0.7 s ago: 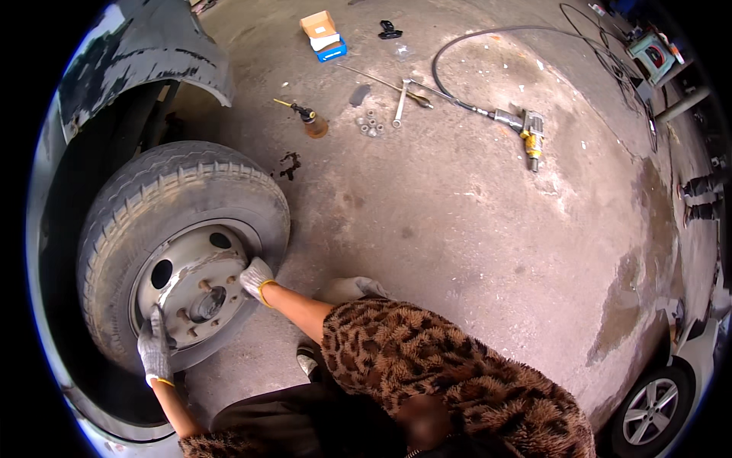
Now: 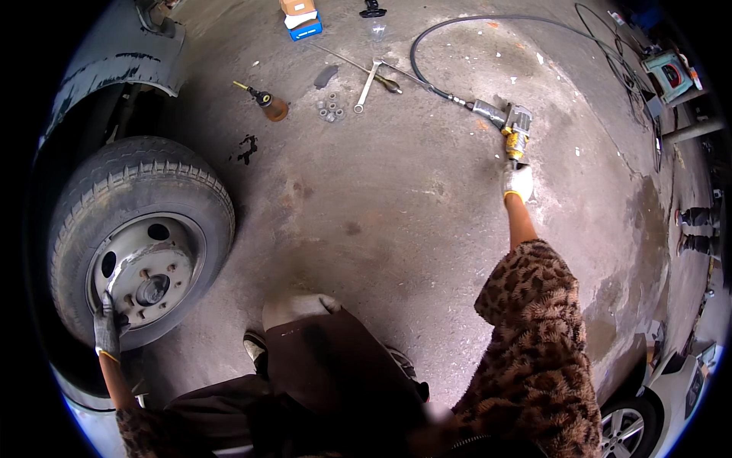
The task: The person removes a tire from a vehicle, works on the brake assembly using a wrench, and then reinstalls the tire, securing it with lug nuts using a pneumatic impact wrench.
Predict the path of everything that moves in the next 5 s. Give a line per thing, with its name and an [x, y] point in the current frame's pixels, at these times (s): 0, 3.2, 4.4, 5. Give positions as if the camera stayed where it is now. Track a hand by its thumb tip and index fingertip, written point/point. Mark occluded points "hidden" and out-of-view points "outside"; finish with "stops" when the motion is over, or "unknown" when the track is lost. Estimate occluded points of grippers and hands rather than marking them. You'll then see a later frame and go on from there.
yellow and silver pneumatic impact wrench: [517, 126] [361, 281] stops
metal impact socket: [514, 165] [324, 286] stops
bunch of lug nuts: [331, 109] [344, 157] [312, 221] [265, 282]
left hand: [103, 292]/[116, 304] [108, 327]/[97, 316] [283, 287]/[294, 284] [260, 268]/[283, 262]
right hand: [505, 163]/[515, 170] [335, 164]/[343, 153] [320, 230]/[318, 218] [265, 287]/[265, 276]

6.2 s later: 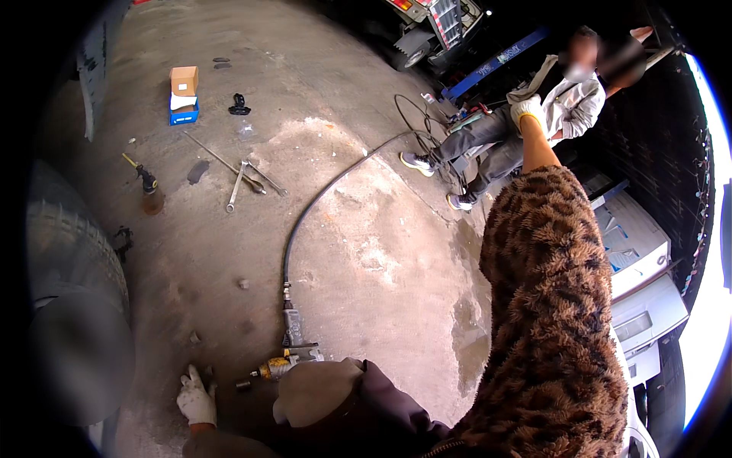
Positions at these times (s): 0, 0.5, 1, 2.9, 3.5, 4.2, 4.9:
bunch of lug nuts: [183, 387] [189, 387] [189, 393] [174, 454] [167, 443] [158, 426] [183, 444]
left hand: [211, 386]/[186, 363] [200, 389]/[188, 381] [209, 394]/[188, 384] [167, 457]/[164, 446] [155, 457]/[157, 447] [169, 425]/[152, 410] [137, 434]/[132, 411]
right hand: [515, 102]/[528, 107] [298, 187]/[290, 169] [201, 338]/[189, 333] [496, 102]/[507, 94] [522, 109]/[529, 113] [298, 332]/[278, 326] [226, 408]/[205, 395]

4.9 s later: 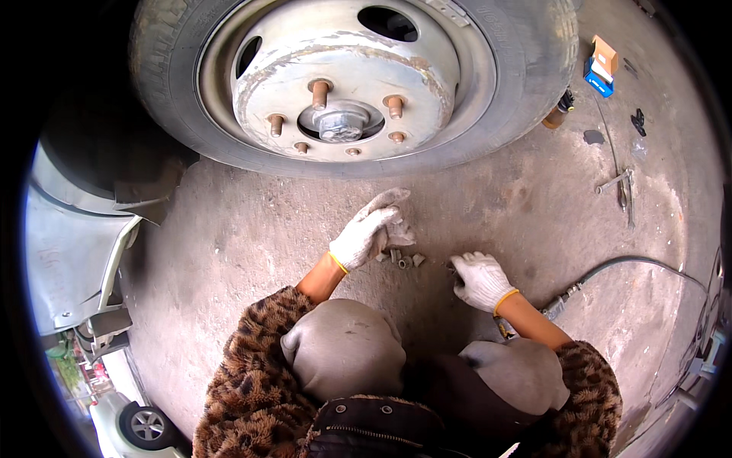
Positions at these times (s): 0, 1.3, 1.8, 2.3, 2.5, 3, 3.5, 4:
single lug nut: hidden [408, 129] [401, 119] [380, 140] [307, 101] [282, 112] [443, 106] hidden
amber spray bottle with yellow nozzle: [557, 113] [557, 113] [557, 113] [557, 113] [557, 113] [553, 114] [608, 184] [655, 366]
left hand: [394, 210]/[407, 198] [399, 112]/[408, 116] [395, 100]/[401, 116] [398, 133]/[384, 134] [346, 110]/[322, 93] [311, 114]/[287, 92] [476, 111]/[450, 55] unknown
right hand: [457, 284]/[459, 261] [391, 132]/[419, 138] [406, 113]/[385, 136] [397, 165]/[408, 158] [539, 143]/[533, 145] [548, 105]/[560, 105] [623, 163]/[633, 159] unknown

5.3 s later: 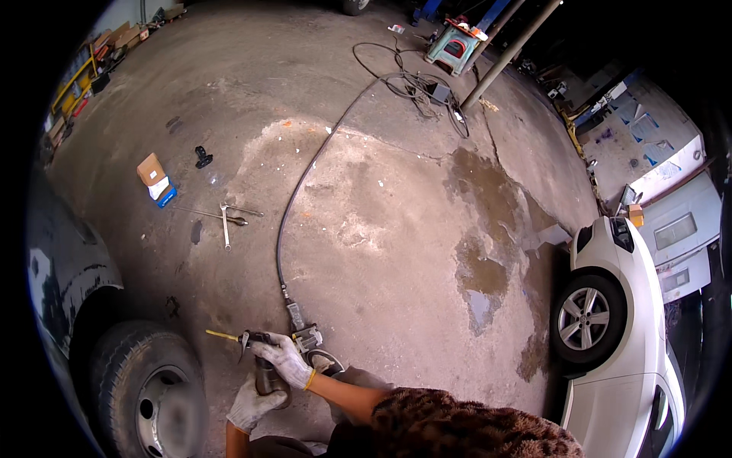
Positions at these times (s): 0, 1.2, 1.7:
amber spray bottle with yellow nozzle: [269, 376] [538, 67] [546, 59]
left hand: [282, 398]/[273, 373] [539, 79]/[529, 80] [547, 68]/[540, 66]
right hand: [254, 347]/[249, 341] [535, 196]/[532, 197] [550, 113]/[548, 113]

